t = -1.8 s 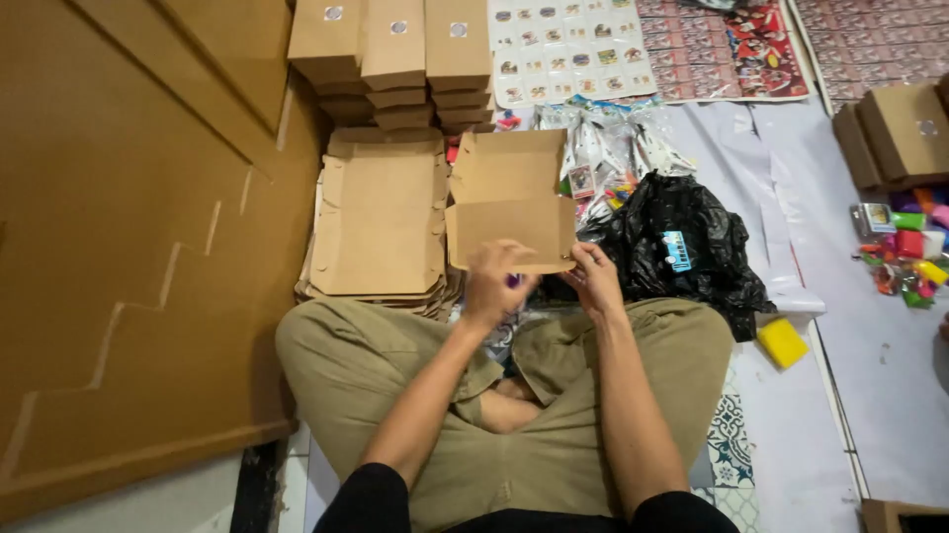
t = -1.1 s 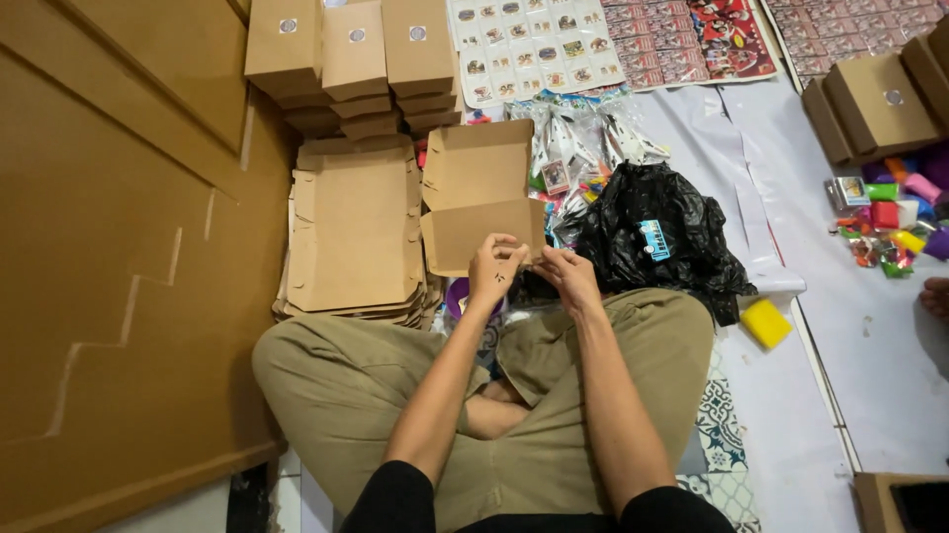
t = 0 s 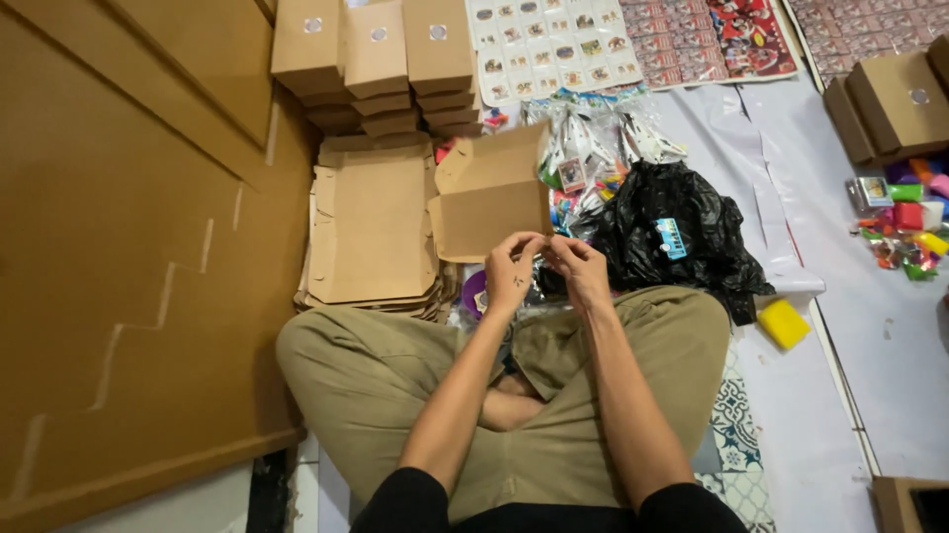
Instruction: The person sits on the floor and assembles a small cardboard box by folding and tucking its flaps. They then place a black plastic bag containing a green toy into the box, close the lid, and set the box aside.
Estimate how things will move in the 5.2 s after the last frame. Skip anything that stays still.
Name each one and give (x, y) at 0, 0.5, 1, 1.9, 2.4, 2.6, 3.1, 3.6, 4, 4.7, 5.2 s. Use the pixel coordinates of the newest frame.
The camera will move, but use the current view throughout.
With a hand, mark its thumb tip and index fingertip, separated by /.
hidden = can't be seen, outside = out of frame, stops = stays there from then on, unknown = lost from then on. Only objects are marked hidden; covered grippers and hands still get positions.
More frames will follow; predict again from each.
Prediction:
brown cardboard clamshell box: (491, 192) (510, 212) (534, 232) (526, 230) (558, 221) (529, 213) (485, 219) stops
left hand: (540, 239)/(542, 238) (556, 251)/(554, 246) (588, 263)/(593, 255) (578, 265)/(584, 260) (619, 270)/(623, 263) (602, 266)/(607, 261) (539, 270)/(540, 262) stops
right hand: (549, 239)/(552, 241) (567, 254)/(567, 258) (603, 259)/(605, 260) (591, 258)/(590, 258) (634, 260)/(628, 264) (612, 254)/(609, 256) (552, 267)/(554, 271) (549, 265)/(551, 271) (550, 266)/(554, 274) (544, 265)/(547, 269) (545, 268)/(551, 266)

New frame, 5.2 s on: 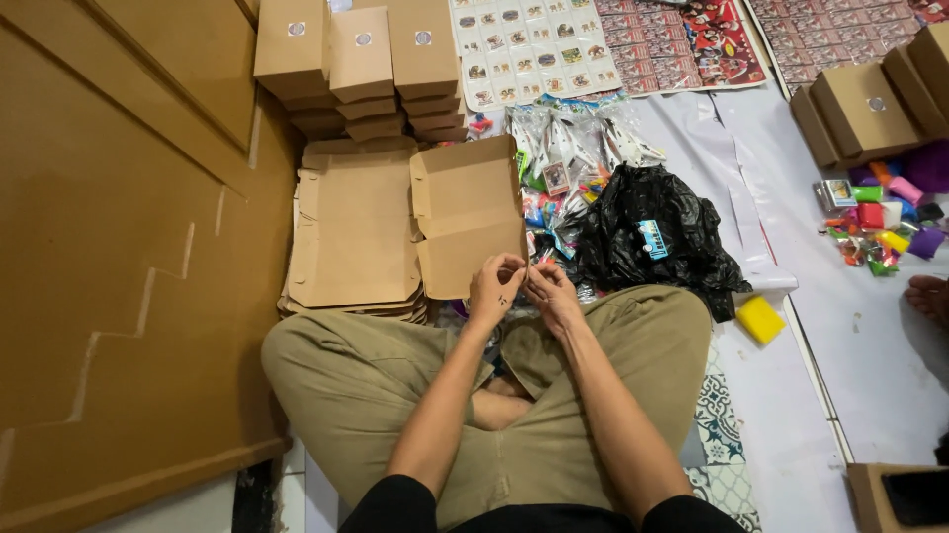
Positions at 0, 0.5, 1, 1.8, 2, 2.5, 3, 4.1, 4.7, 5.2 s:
brown cardboard clamshell box: (469, 218) (474, 216) (490, 216) (506, 211) (514, 216) (495, 268) (456, 217) (503, 201) (486, 205) (483, 206)
left hand: (521, 269)/(523, 265) (539, 275)/(526, 268) (532, 277)/(524, 276) (544, 283)/(535, 282) (541, 269)/(524, 257) (385, 212)/(409, 217) (371, 244)/(378, 244) (498, 262)/(482, 263) (507, 276)/(505, 273) (515, 269)/(510, 262)
right hand: (530, 268)/(536, 266) (532, 268)/(535, 265) (542, 257)/(535, 251) (546, 255)/(550, 239) (552, 255)/(557, 237) (569, 257)/(565, 235) (591, 226)/(583, 223) (538, 250)/(556, 231) (523, 260)/(537, 248) (532, 257)/(537, 253)

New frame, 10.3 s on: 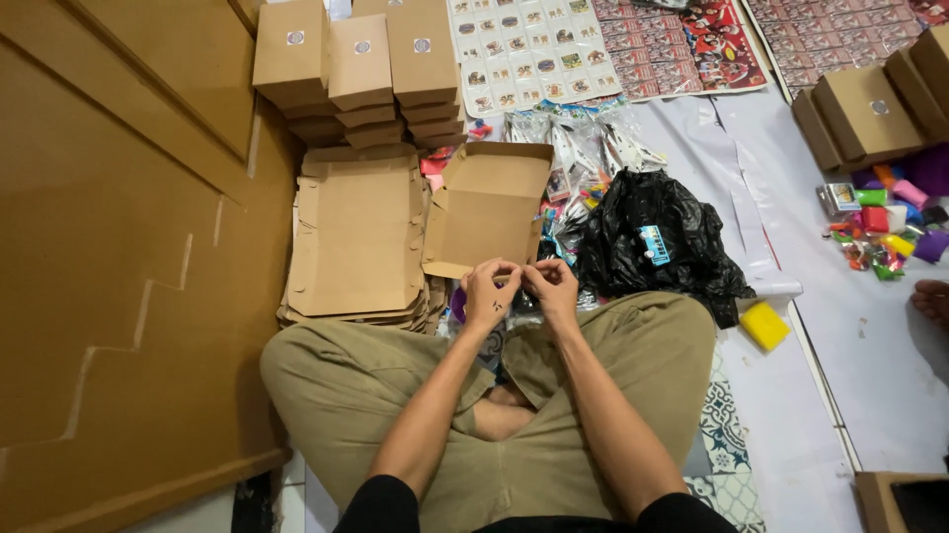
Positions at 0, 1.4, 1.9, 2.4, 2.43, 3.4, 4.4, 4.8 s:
brown cardboard clamshell box: (486, 207) (490, 209) (491, 206) (492, 206) (491, 207) (506, 209) (520, 200) (519, 207)
left hand: (520, 270)/(518, 270) (525, 277)/(527, 273) (531, 269)/(531, 266) (531, 267)/(536, 257) (532, 266)/(536, 257) (460, 252)/(457, 247) (478, 264)/(472, 259) (493, 276)/(485, 269)
right hand: (525, 267)/(536, 265) (532, 266)/(541, 267) (535, 262)/(543, 260) (538, 260)/(543, 258) (539, 259)/(543, 257) (566, 247)/(569, 247) (494, 271)/(495, 272) (498, 273)/(508, 266)

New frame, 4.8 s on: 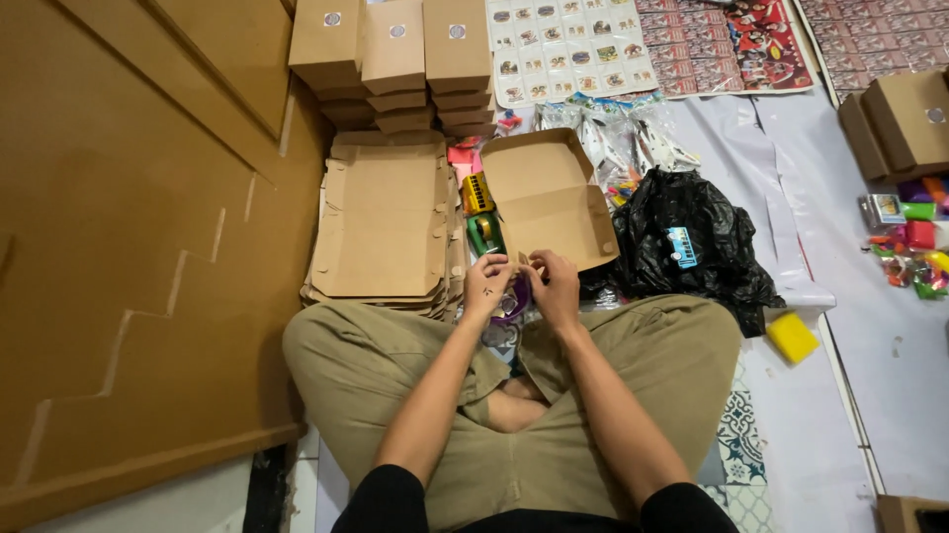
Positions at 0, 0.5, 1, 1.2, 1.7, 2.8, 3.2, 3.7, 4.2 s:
left hand: (514, 269)/(506, 261) (513, 265)/(506, 260) (513, 265)/(502, 257) (518, 266)/(504, 257) (518, 263)/(503, 259) (520, 262)/(515, 256) (520, 259)/(503, 240) (518, 261)/(501, 238) (508, 250)/(502, 238)

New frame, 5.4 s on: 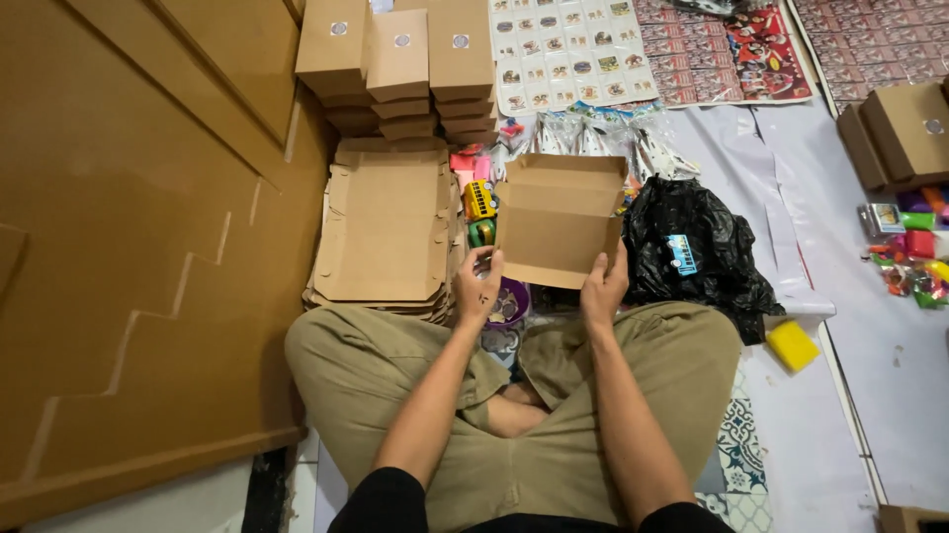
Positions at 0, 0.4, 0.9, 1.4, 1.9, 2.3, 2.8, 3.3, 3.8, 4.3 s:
brown cardboard clamshell box: (559, 219) (542, 223) (540, 217) (553, 220) (553, 220) (554, 218) (550, 215) (532, 216) (526, 212) (524, 224)
left hand: (501, 252)/(496, 251) (483, 252)/(482, 249) (470, 252)/(472, 247) (480, 256)/(482, 249) (481, 257)/(480, 245) (477, 255)/(480, 249) (477, 250)/(477, 243) (461, 245)/(458, 240) (461, 246)/(455, 240) (508, 242)/(510, 232)
right hand: (606, 254)/(615, 229) (581, 258)/(590, 229) (561, 260)/(597, 234) (486, 258)/(489, 247) (487, 254)/(493, 245) (484, 254)/(487, 246) (482, 245)/(487, 239) (551, 239)/(552, 221) (577, 241)/(588, 227) (582, 246)/(585, 235)

